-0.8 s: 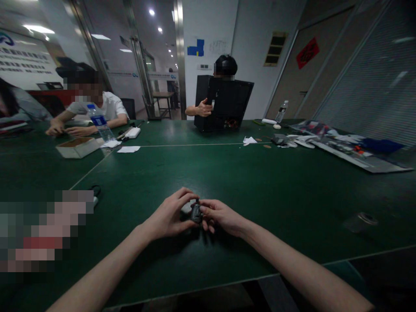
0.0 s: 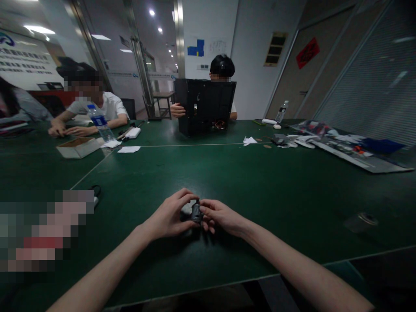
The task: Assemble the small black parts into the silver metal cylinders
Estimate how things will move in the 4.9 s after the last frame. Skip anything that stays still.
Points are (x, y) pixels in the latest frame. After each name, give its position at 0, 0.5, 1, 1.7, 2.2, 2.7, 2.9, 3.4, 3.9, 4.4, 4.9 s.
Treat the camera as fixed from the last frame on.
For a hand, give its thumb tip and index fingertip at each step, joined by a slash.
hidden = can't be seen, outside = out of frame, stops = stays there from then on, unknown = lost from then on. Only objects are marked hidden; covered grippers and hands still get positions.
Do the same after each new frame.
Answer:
short silver metal cylinder: (196, 212) (196, 212) (198, 211) (205, 207) (203, 206) (203, 206) (203, 208) (197, 214) (195, 216) (196, 213) (199, 212)
left hand: (194, 223)/(201, 202) (193, 220)/(202, 200) (191, 220)/(204, 198) (193, 211)/(200, 208) (191, 210)/(197, 209) (190, 210)/(196, 209) (190, 208)/(196, 207) (189, 208)/(199, 203) (189, 207)/(198, 205) (185, 211)/(195, 205) (192, 220)/(195, 207)
right hand: (199, 208)/(195, 210) (198, 213)/(192, 206) (197, 214)/(196, 204) (200, 215)/(199, 206) (202, 213)/(199, 205) (200, 213)/(197, 204) (199, 214)/(196, 205) (196, 217)/(194, 210) (196, 218)/(192, 210) (195, 222)/(192, 209) (199, 224)/(193, 209)

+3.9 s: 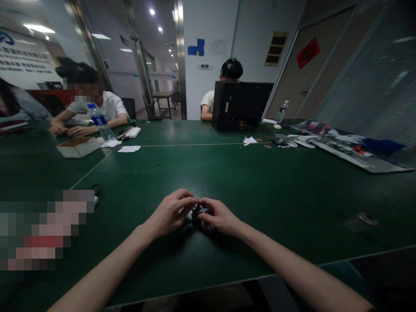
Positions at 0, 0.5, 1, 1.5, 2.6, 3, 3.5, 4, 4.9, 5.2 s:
left hand: (191, 207)/(200, 205) (188, 210)/(197, 204) (194, 219)/(198, 207) (196, 221)/(198, 208) (197, 220)/(199, 211) (196, 219)/(199, 212) (198, 219)/(200, 211) (197, 221)/(198, 207) (200, 222)/(198, 201) (200, 223)/(199, 202)
right hand: (198, 217)/(194, 210) (197, 222)/(194, 209) (202, 223)/(196, 208) (204, 219)/(199, 204) (204, 220)/(200, 208) (202, 215)/(199, 209) (207, 216)/(203, 213) (201, 218)/(197, 203) unknown

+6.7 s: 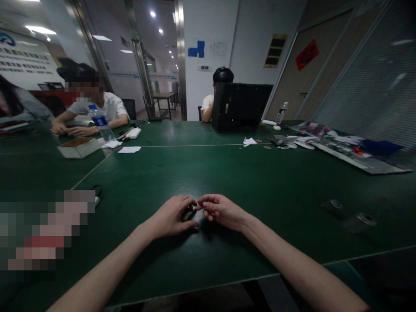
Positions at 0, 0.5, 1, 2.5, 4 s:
right hand: (204, 206)/(199, 203) (204, 208)/(200, 205) (204, 209)/(199, 206) (203, 217)/(198, 209) (346, 203)/(342, 200)

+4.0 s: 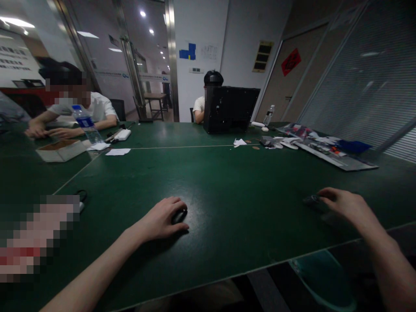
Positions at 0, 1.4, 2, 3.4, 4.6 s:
long silver metal cylinder: (334, 217) (276, 200) (188, 215) (185, 213) (184, 210)
left hand: (188, 227)/(188, 211) (189, 226)/(187, 212) (185, 229)/(188, 209) (186, 214)/(189, 197) (183, 204)/(185, 196)
right hand: (322, 198)/(319, 195) (278, 203)/(275, 187) (191, 226)/(181, 197) (185, 227)/(185, 195) (187, 227)/(184, 197)

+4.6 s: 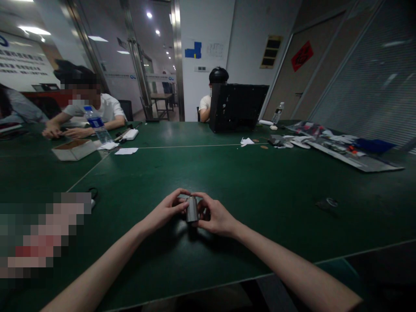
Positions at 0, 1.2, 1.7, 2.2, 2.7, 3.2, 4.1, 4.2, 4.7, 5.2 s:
left hand: (190, 204)/(192, 196) (195, 215)/(196, 199) (196, 209)/(200, 209) (193, 203)/(198, 210) (194, 209)/(197, 204) (194, 209)/(200, 209) (192, 204)/(195, 214) (193, 206)/(197, 211) (196, 213)/(199, 208) (195, 214)/(197, 205)

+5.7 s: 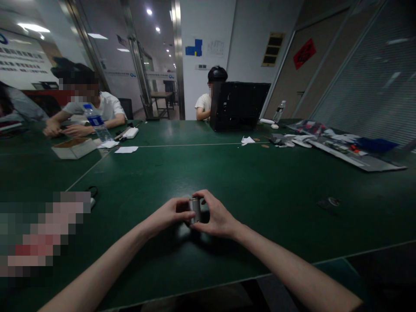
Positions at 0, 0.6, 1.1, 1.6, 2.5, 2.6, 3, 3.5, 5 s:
left hand: (196, 215)/(200, 210) (195, 213)/(199, 206) (193, 213)/(199, 209) (191, 203)/(194, 210) (195, 213)/(200, 205) (195, 212)/(200, 205) (194, 213)/(200, 205) (194, 208)/(199, 202) (197, 229)/(198, 213)
right hand: (193, 227)/(193, 198) (194, 226)/(193, 199) (193, 226)/(192, 198) (190, 228)/(193, 199) (196, 224)/(193, 199) (197, 224)/(193, 199) (196, 224)/(193, 200) (193, 226)/(192, 198) (196, 214)/(194, 213)

